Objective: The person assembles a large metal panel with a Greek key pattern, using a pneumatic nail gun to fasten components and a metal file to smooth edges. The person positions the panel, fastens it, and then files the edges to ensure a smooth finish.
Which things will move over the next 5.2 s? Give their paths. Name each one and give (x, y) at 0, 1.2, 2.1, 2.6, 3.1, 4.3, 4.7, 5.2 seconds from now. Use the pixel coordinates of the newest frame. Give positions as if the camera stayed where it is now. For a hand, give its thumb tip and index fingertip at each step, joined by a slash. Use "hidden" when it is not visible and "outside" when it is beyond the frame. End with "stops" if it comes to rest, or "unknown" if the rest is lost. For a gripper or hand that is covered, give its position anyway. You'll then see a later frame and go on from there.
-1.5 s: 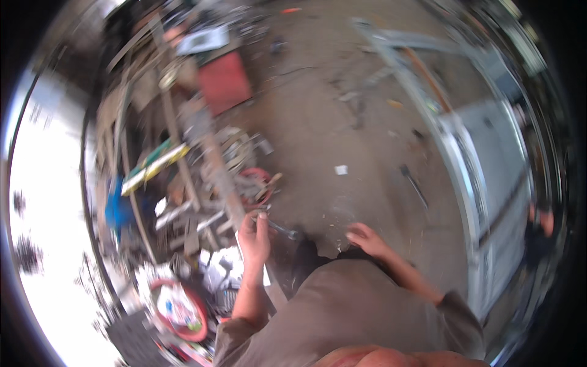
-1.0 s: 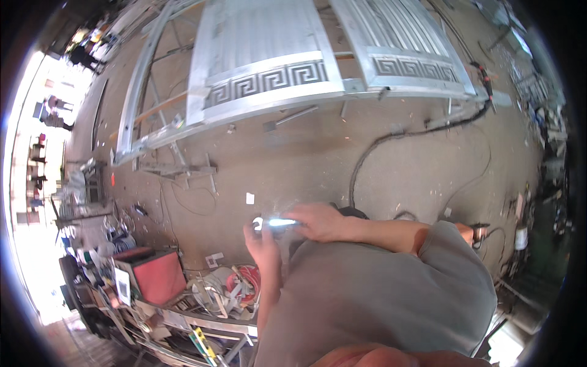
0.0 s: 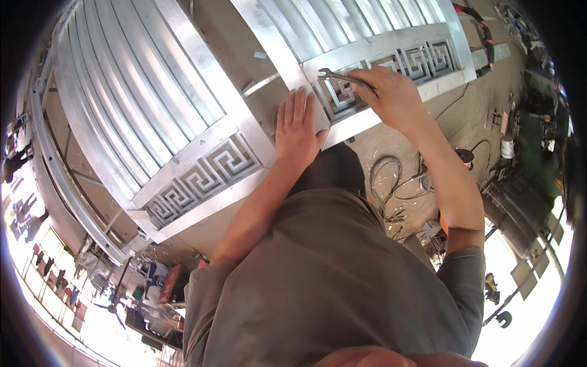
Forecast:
silver open-end wrench: (348, 79) (304, 68) (304, 67) (305, 69) (314, 62) (309, 68) (304, 70) (305, 71)
right hand: (356, 87)/(353, 75) (317, 86)/(320, 80) (318, 82)/(320, 79) (322, 84)/(318, 75) (330, 69)/(322, 60) (328, 83)/(317, 69) (326, 92)/(314, 74) (329, 92)/(315, 74)

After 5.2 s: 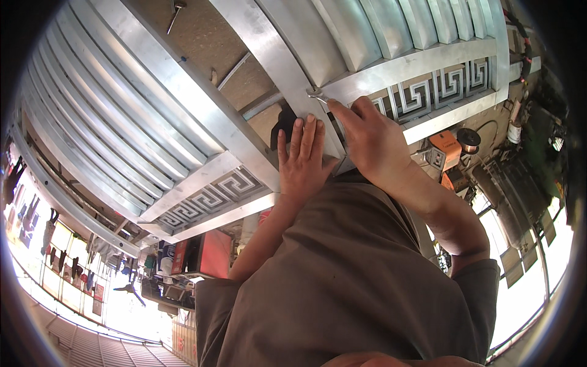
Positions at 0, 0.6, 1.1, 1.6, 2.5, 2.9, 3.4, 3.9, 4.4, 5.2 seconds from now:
silver open-end wrench: (322, 98) (321, 99) (344, 136) (363, 136) (366, 223) (361, 243) (331, 254) (312, 267) (312, 254) hidden
left hand: (334, 160)/(319, 124) (334, 159)/(316, 125) (330, 161)/(312, 127) (323, 144)/(304, 109) (313, 203)/(321, 190) (279, 190)/(282, 180) (313, 190)/(314, 178) (317, 184)/(319, 174) (316, 216)/(318, 207) (299, 220)/(298, 212)
right hand: (350, 129)/(335, 105) (344, 124)/(333, 104) (360, 154)/(355, 137) (372, 155)/(366, 141) (357, 236)/(354, 232) (354, 253)/(350, 247) (328, 255)/(327, 253) (313, 265)/(313, 264) (313, 253)/(312, 251) (347, 252)/(348, 251)

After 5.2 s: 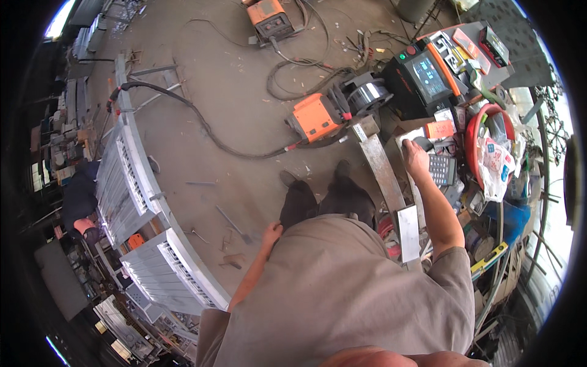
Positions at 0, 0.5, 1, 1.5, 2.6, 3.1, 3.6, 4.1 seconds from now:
flat brown metal file: hidden (390, 124) (186, 202) (143, 215) stops
left hand: (280, 225)/(278, 220) (276, 201)/(275, 194) (169, 208)/(176, 206) (145, 231)/(146, 225) (156, 213)/(152, 213) stops
right hand: (405, 148)/(405, 144) (429, 126)/(427, 126) (201, 189)/(201, 187) (142, 216)/(144, 210) (138, 214)/(138, 212) stops

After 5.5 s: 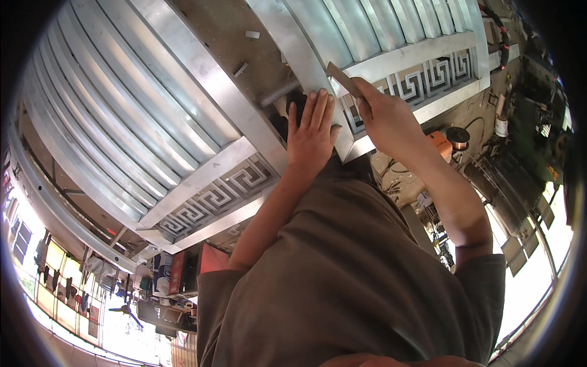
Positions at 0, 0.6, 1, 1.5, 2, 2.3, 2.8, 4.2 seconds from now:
flat brown metal file: (348, 83) (344, 83) (340, 83) (339, 83) (334, 81) (336, 82) (396, 68) (334, 95)
right hand: (362, 102)/(355, 82) (359, 100)/(352, 82) (360, 107)/(354, 86) (356, 110)/(353, 90) (352, 108)/(348, 91) (353, 107)/(348, 90) (398, 93)/(399, 70) (347, 106)/(350, 106)

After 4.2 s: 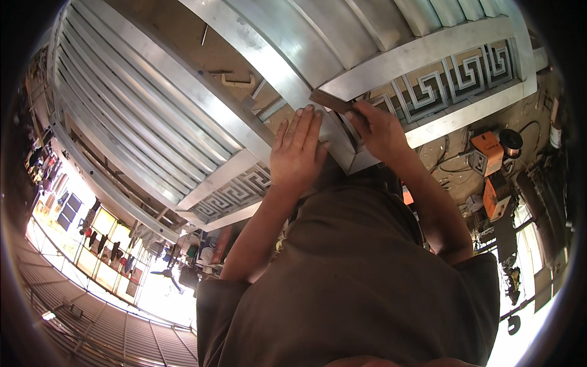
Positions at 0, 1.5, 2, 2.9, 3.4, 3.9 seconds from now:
flat brown metal file: (336, 104) (324, 97) (418, 122) (372, 219) (389, 241) (366, 262)
left hand: (324, 144)/(318, 115) (327, 143)/(319, 114) (331, 142)/(330, 114) (316, 196)/(308, 191) (300, 185)/(296, 179) (332, 196)/(328, 188)
right hand: (348, 116)/(355, 114) (341, 109)/(346, 123) (419, 133)/(408, 145) (364, 231)/(377, 218) (381, 248)/(386, 240) (369, 263)/(368, 259)

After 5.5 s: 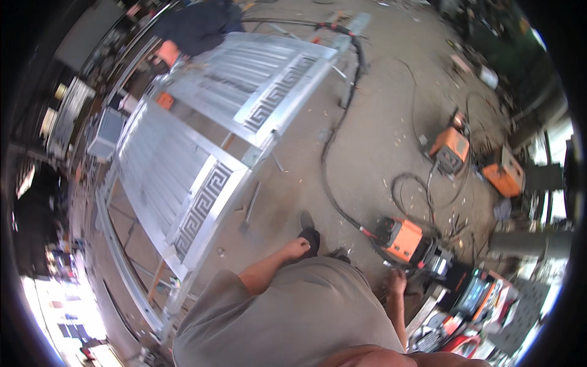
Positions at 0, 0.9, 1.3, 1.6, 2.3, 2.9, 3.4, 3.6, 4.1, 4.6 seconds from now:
left hand: (309, 247)/(307, 245) (278, 254)/(278, 252) (281, 258)/(285, 259) (285, 265)/(288, 266) (295, 279)/(291, 276) (299, 284)/(297, 282) (295, 283)/(299, 285) (295, 292)/(299, 293) (303, 303)/(306, 302) (287, 303)/(291, 303)
right hand: (392, 272)/(391, 270) (345, 200)/(345, 200) (325, 185)/(325, 188) (336, 191)/(336, 193) (346, 196)/(347, 197) (335, 192)/(336, 193) (316, 203)/(319, 201) (299, 212)/(304, 208) (205, 243)/(206, 234) (180, 257)/(182, 249)

